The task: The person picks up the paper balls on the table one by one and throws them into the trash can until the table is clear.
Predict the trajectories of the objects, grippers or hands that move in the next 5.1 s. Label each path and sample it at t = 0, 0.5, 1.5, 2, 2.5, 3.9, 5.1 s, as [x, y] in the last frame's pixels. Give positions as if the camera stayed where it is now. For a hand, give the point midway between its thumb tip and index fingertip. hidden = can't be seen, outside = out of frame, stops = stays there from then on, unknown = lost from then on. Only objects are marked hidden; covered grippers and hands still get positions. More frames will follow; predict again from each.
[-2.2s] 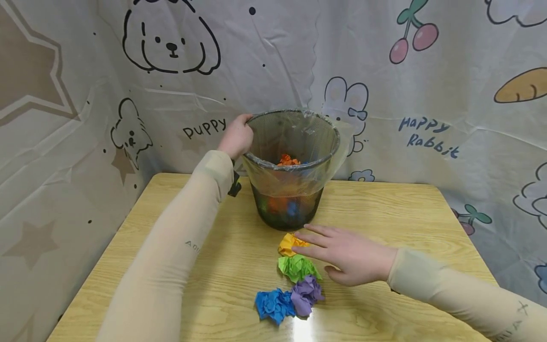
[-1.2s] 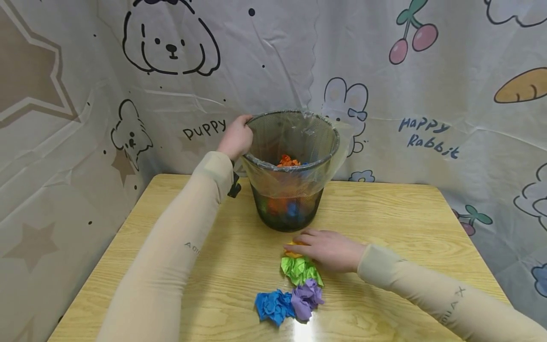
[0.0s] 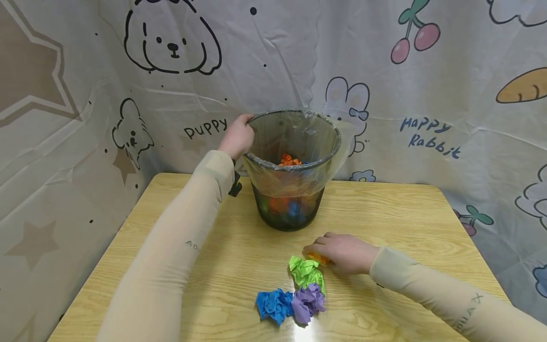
yellow paper ball: [319, 256] [325, 258] [335, 235] [345, 212] [352, 187] [319, 124] [301, 130]
right hand: [307, 254] [314, 258] [323, 233] [334, 212] [340, 190] [304, 125] [288, 130]

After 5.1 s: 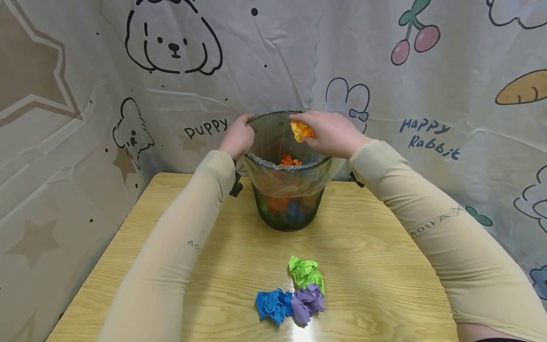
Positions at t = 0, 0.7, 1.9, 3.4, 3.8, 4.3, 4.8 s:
right hand: [289, 131] [287, 136] [300, 207] [303, 259] [305, 258] [300, 263] [309, 263]

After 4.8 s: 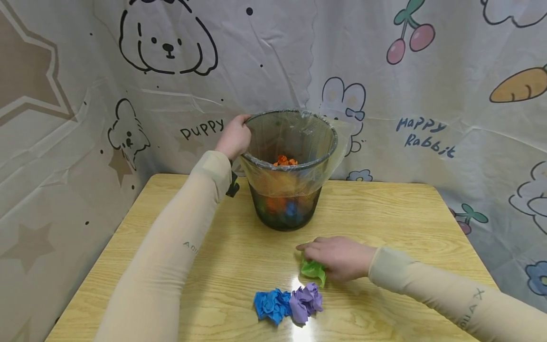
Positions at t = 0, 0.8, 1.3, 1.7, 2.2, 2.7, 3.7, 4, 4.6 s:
green paper ball: [313, 269] [321, 259] [322, 250] [325, 236] [331, 213] [333, 185] [318, 126] [312, 121] [298, 130]
right hand: [307, 263] [315, 253] [311, 245] [314, 231] [319, 210] [323, 181] [309, 125] [303, 120] [291, 128]

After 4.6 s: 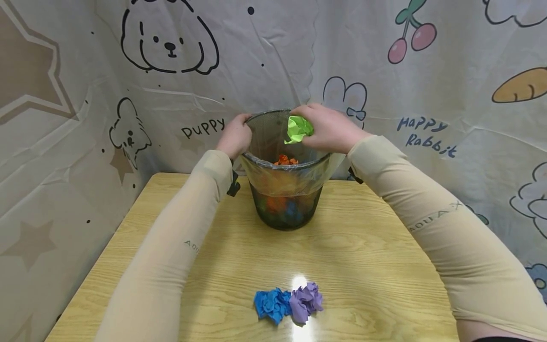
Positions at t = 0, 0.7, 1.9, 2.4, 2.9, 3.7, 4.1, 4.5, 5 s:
green paper ball: [299, 129] [287, 162] stops
purple paper ball: [306, 300] [306, 300] [306, 300] [306, 300] [303, 304] [307, 305] [309, 304] [309, 271] [312, 221]
right hand: [292, 127] [289, 125] [280, 238] [290, 294] [292, 309] [297, 303] [301, 300] [302, 269] [305, 222]

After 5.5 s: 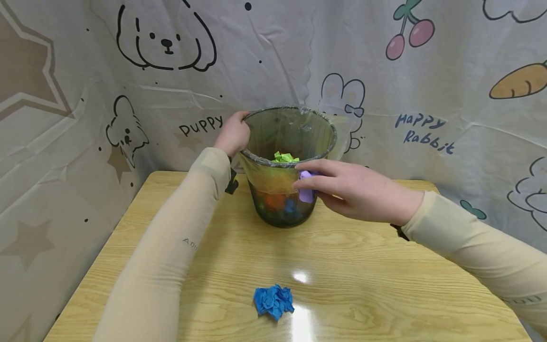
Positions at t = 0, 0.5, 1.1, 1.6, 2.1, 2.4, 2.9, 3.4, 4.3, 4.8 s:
purple paper ball: [307, 187] [307, 146] [306, 123] [297, 126] [297, 128] [303, 159] hidden hidden hidden hidden
right hand: [300, 190] [300, 153] [296, 124] [287, 126] [283, 126] [281, 124] [280, 130] [278, 158] [271, 260] [268, 297]

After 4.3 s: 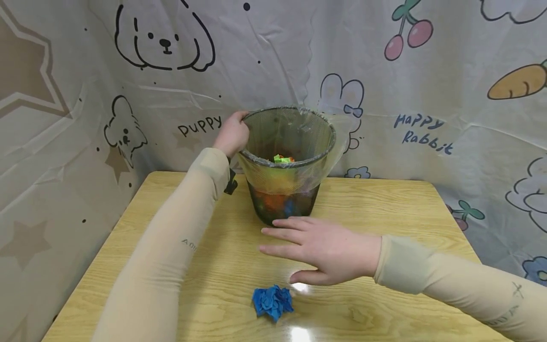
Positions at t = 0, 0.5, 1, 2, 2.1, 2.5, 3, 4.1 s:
blue paper ball: [273, 302] [273, 302] [268, 303] [275, 301] [276, 300] [283, 287] [290, 257] [299, 154]
right hand: [270, 261] [267, 297] [264, 311] [273, 305] [274, 305] [277, 288] [281, 259] [288, 164]

